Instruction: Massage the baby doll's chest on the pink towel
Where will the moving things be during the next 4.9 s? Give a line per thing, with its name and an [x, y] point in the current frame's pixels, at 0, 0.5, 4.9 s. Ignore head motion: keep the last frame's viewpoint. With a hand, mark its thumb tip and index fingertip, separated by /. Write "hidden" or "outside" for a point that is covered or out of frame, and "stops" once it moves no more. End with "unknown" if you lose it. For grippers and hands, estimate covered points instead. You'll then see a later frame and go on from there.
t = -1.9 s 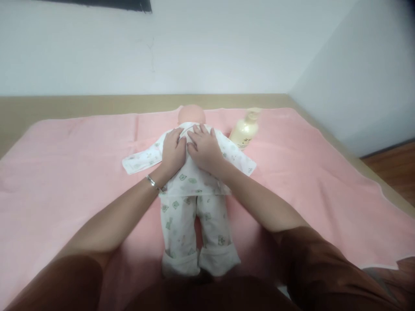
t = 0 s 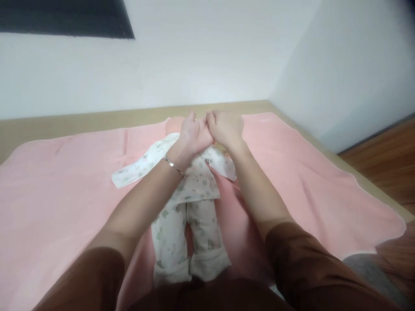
left hand: [198, 104]/[216, 115] [153, 110]/[182, 123] [150, 165]/[153, 129]
right hand: [210, 112]/[211, 122] [210, 111]/[212, 127] [86, 271]/[74, 179]

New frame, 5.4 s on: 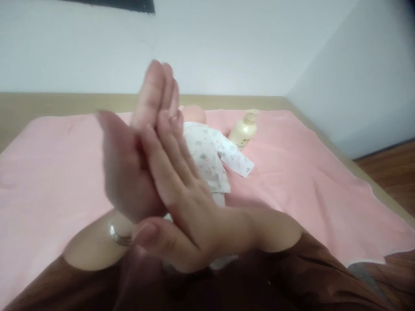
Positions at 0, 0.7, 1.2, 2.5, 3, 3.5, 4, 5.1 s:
baby doll in white patterned pajamas: [202, 168] [193, 179] stops
left hand: [107, 115]/[175, 69] [187, 133]/[192, 136] [183, 139]/[185, 130] [180, 140]/[185, 131] [181, 140]/[185, 131] [180, 139]/[186, 132] [181, 138]/[185, 133] [188, 143]/[188, 132]
right hand: [118, 226]/[127, 129] [189, 133]/[179, 132] [197, 137]/[203, 127] [190, 143]/[188, 130] [192, 139]/[192, 127] [189, 142]/[184, 133] [184, 157]/[178, 140] [196, 136]/[196, 127]

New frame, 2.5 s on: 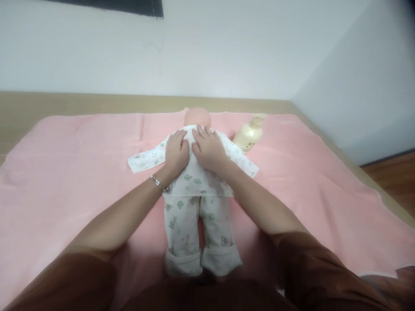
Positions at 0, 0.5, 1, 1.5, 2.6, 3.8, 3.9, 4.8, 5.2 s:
left hand: [185, 141]/[190, 133] [186, 142]/[190, 133] [185, 141]/[192, 134] [186, 140]/[190, 135] [193, 145]/[193, 134] [188, 138]/[189, 130] [188, 138]/[189, 130] [193, 148]/[194, 135] [189, 136]/[192, 134]
right hand: [195, 145]/[193, 132] [197, 141]/[197, 129] [194, 145]/[189, 134] [189, 159]/[183, 142] [201, 138]/[201, 129] [191, 154]/[190, 139] [193, 151]/[191, 137] [201, 138]/[207, 127] [195, 150]/[198, 134]

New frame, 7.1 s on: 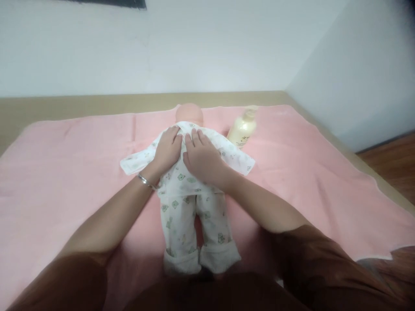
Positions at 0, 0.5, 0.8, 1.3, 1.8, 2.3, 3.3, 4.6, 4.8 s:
left hand: [179, 135]/[182, 128] [188, 144]/[190, 134] [179, 136]/[184, 130] [180, 137]/[182, 129] [188, 143]/[185, 131] [182, 136]/[176, 126] [183, 138]/[179, 129] [192, 148]/[187, 134] [186, 142]/[183, 132]
right hand: [185, 152]/[186, 134] [196, 135]/[200, 125] [188, 152]/[189, 135] [191, 138]/[197, 124] [192, 139]/[198, 125] [191, 147]/[192, 137] [192, 140]/[196, 129] [194, 135]/[198, 125] [193, 139]/[195, 129]

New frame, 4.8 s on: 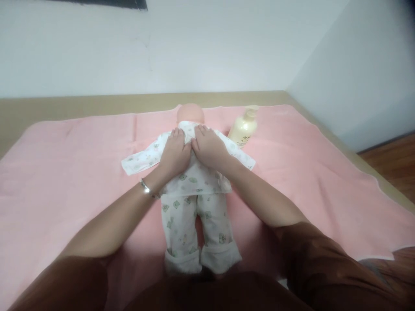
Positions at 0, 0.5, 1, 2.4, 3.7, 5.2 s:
left hand: [187, 142]/[184, 132] [181, 134]/[181, 133] [182, 135]/[181, 132] [185, 140]/[182, 129] stops
right hand: [194, 139]/[195, 129] [187, 146]/[186, 134] [192, 140]/[195, 126] [193, 144]/[199, 133] [194, 139]/[198, 125] [193, 142]/[196, 129]

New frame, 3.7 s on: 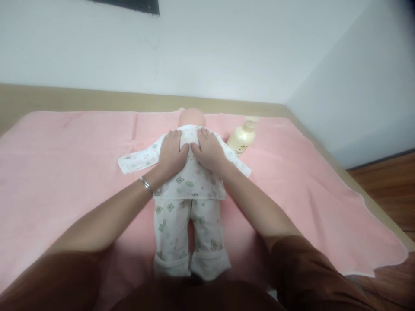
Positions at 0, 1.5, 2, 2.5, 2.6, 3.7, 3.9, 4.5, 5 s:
right hand: [193, 143]/[198, 130] [192, 146]/[197, 134] [191, 143]/[196, 130] [191, 145]/[195, 130] [192, 145]/[195, 130] [184, 152]/[182, 138] [191, 140]/[191, 130] [190, 146]/[188, 132] [190, 145]/[189, 132]

